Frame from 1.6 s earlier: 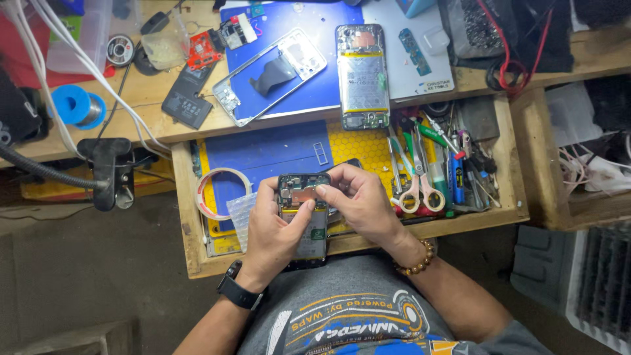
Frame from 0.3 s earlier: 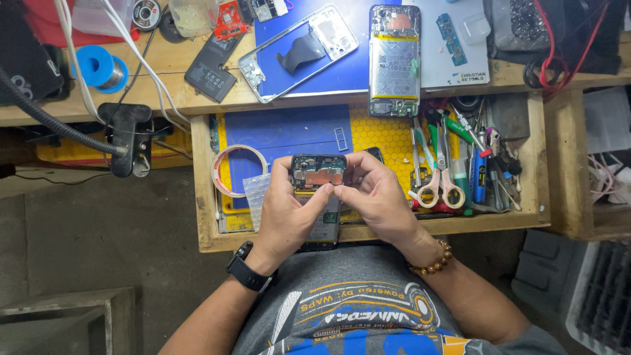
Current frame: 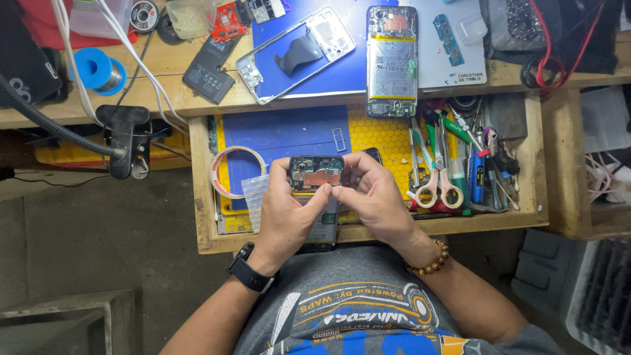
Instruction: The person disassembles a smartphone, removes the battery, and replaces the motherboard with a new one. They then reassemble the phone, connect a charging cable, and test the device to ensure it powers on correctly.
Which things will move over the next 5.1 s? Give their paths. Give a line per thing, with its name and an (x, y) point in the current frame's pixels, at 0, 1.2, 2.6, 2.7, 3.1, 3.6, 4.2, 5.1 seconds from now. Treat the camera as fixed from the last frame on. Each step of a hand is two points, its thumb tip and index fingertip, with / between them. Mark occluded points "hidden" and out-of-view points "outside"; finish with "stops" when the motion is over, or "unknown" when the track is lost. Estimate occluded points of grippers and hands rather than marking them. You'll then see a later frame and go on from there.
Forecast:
right hand: (332, 189)/(333, 171) (334, 193)/(329, 167) (342, 177)/(335, 171) (343, 175)/(334, 170) (341, 177)/(334, 170) (339, 176)/(336, 172) (340, 173)/(335, 164) (341, 169)/(336, 166)

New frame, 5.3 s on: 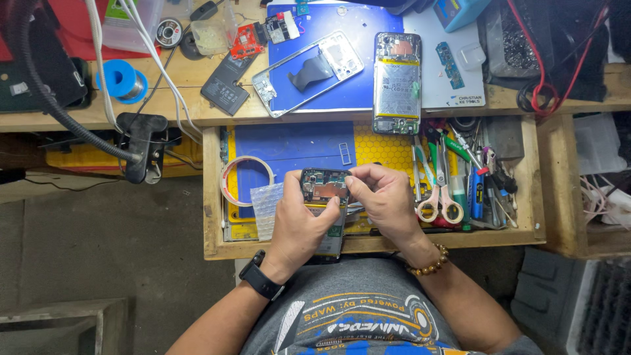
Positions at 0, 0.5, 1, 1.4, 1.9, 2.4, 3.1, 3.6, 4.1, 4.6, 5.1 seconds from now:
left hand: (337, 198)/(316, 179) (343, 182)/(329, 167) (341, 180)/(329, 170) (342, 181)/(330, 172) (339, 181)/(333, 173) (340, 184)/(334, 175) (339, 184)/(334, 175) (335, 181)/(329, 174) (336, 183)/(329, 175) stops
right hand: (349, 180)/(344, 177) (352, 178)/(344, 173) (351, 182)/(342, 175) (351, 182)/(344, 178) (353, 183)/(344, 180) (354, 185)/(346, 184) (354, 186)/(345, 183) (350, 192)/(349, 181) stops

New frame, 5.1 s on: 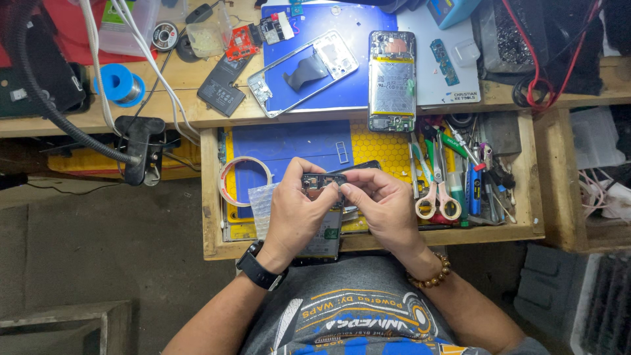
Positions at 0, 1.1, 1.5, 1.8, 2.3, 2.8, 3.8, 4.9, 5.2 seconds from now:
left hand: (336, 182)/(323, 176) (334, 181)/(319, 176) (333, 180)/(320, 175) (332, 182)/(319, 175) (331, 180)/(318, 175) (333, 180)/(321, 175) (334, 183)/(323, 176) (331, 180)/(319, 174) (325, 183)/(312, 165)

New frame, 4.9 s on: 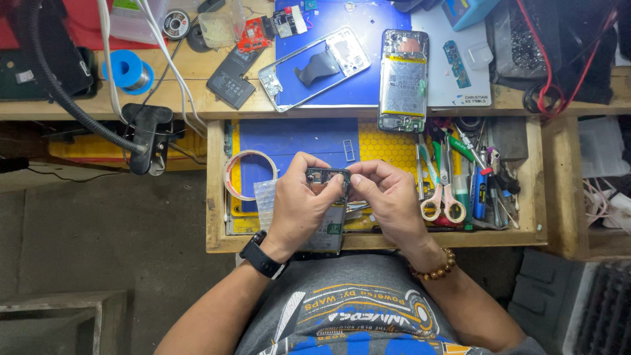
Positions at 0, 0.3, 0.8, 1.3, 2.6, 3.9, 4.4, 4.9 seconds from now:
opened smartphone with cracked black screen: (323, 213) (323, 209) (325, 211) (333, 216) (321, 210) (314, 205) (321, 225) (324, 226)
left hand: (339, 177)/(327, 170) (333, 180)/(321, 162) (324, 196)/(325, 185) (332, 203)/(332, 184) (318, 204)/(321, 184) (267, 178)/(311, 159) (275, 154)/(314, 169) (282, 154)/(315, 172)
right hand: (353, 179)/(347, 172) (350, 179)/(348, 169) (348, 181)/(346, 168) (342, 182)/(337, 175) (335, 180)/(330, 166) (327, 246)/(308, 187) (328, 217)/(311, 196) (325, 218)/(311, 198)

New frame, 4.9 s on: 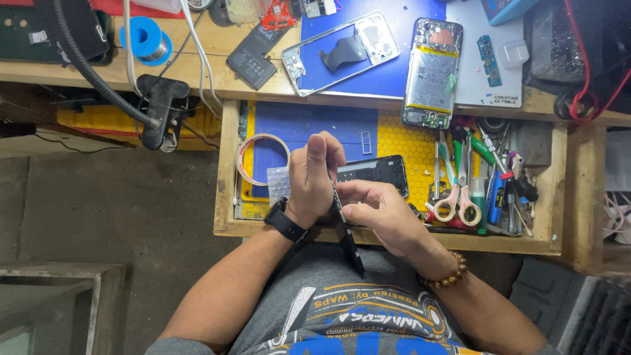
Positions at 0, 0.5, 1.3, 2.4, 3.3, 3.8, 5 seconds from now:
opened smartphone with cracked black screen: (343, 221) (345, 222) (346, 222) (355, 222) (352, 229) stops
left hand: (311, 142)/(339, 165) (318, 142)/(343, 165) (326, 143)/(345, 165) (341, 143)/(354, 169) (342, 144)/(355, 172) stops

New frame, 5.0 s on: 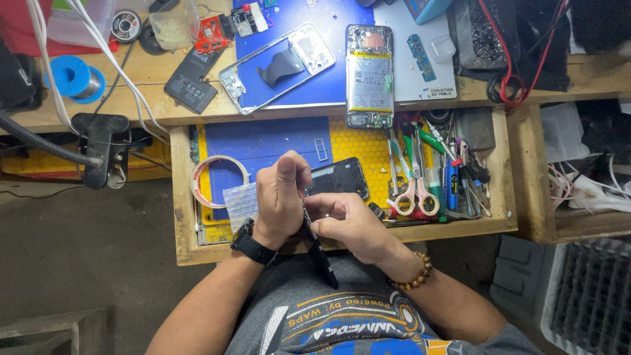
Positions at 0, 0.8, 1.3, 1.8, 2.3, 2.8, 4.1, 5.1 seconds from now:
opened smartphone with cracked black screen: (314, 240) (313, 238) (308, 239) (306, 237) (309, 200) (305, 189) (295, 178) (299, 179)
left hand: (283, 160)/(306, 183) (283, 158)/(305, 183) (279, 158)/(302, 181) (277, 157)/(301, 179) (311, 132)/(303, 131) (288, 158)/(291, 147) (279, 140)/(276, 134) (0, 189)/(7, 180)
right hand: (314, 225)/(297, 207) (315, 226)/(297, 206) (312, 223)/(293, 204) (312, 222)/(292, 202) (319, 218)/(309, 203) (317, 208)/(305, 192) (293, 144)/(285, 128) (292, 144)/(285, 132)

